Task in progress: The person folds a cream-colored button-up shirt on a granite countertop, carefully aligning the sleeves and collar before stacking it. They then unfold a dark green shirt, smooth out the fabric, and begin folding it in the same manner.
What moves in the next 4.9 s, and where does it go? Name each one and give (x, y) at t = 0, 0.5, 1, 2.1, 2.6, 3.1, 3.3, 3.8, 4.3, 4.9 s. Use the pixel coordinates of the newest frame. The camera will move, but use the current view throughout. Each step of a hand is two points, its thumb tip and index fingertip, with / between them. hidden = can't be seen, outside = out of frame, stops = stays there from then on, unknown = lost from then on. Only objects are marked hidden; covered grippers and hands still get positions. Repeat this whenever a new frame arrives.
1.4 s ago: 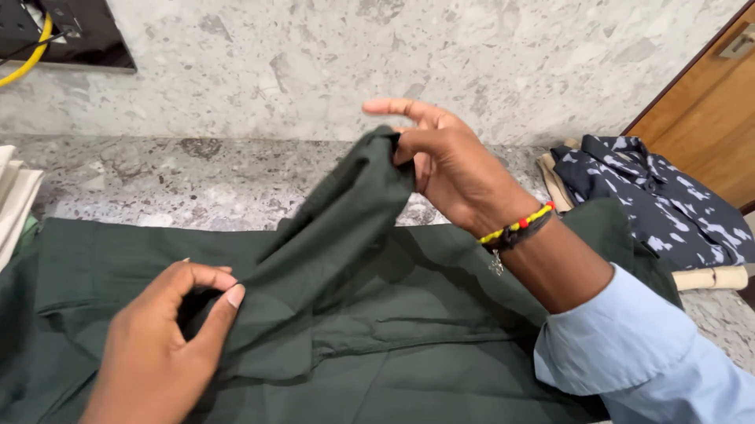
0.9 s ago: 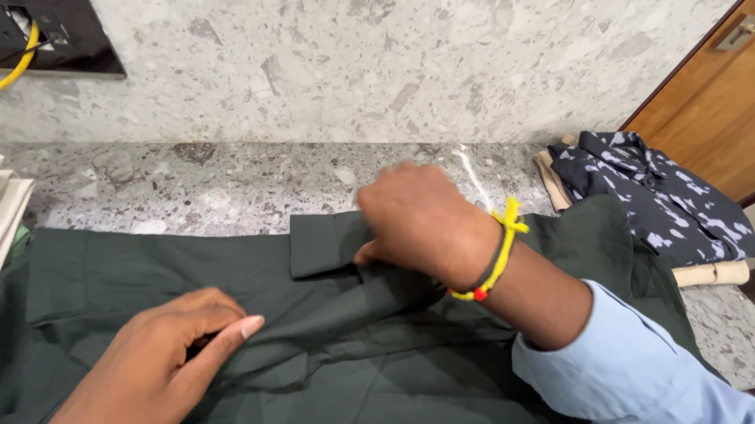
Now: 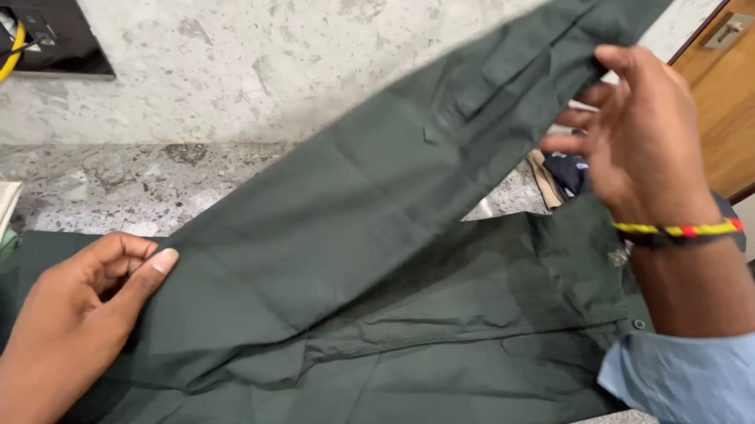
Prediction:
dark green button-up shirt: (313, 330) (302, 337) (301, 325) (307, 334) (329, 334) (306, 269) (306, 267) (304, 271) (304, 271) (296, 281)
left hand: (166, 264)/(164, 268) (85, 252)/(106, 279) (317, 325)/(292, 328) (312, 345)/(308, 301) (289, 323)/(287, 260) (255, 243)/(225, 197) (248, 233)/(222, 194) (355, 269)/(345, 218) (353, 268)/(326, 210) (455, 260)/(456, 213)
right hand: (620, 48)/(593, 59) (732, 116)/(700, 82) (580, 181)/(567, 187) (602, 268)/(615, 277) (520, 301)/(527, 249) (439, 240)/(443, 196) (449, 231)/(456, 190) (377, 266)/(378, 216) (539, 195)/(586, 192) (544, 212)/(578, 210)

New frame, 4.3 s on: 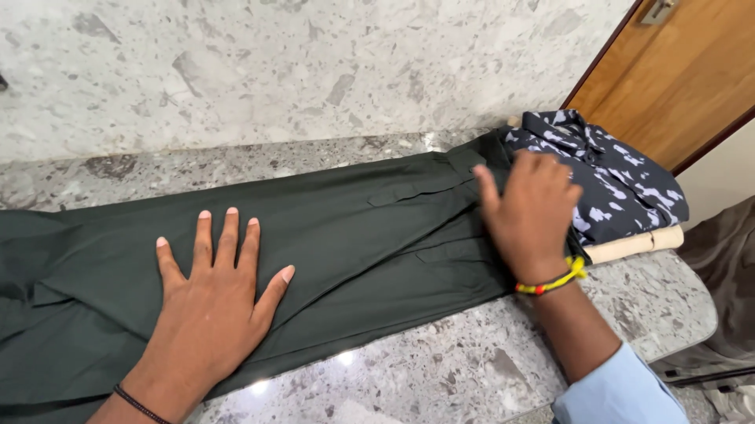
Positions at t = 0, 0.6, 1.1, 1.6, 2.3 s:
dark green button-up shirt: (230, 289) (234, 295) (224, 286) (193, 286) (219, 289)
left hand: (288, 274)/(251, 216) (392, 252)/(390, 202) (309, 169)/(351, 175) (296, 168)/(315, 171) (255, 174)/(207, 190)
right hand: (478, 171)/(523, 162) (489, 186)/(522, 180) (382, 121)/(397, 108) (348, 210)/(343, 162) (342, 225)/(352, 171)

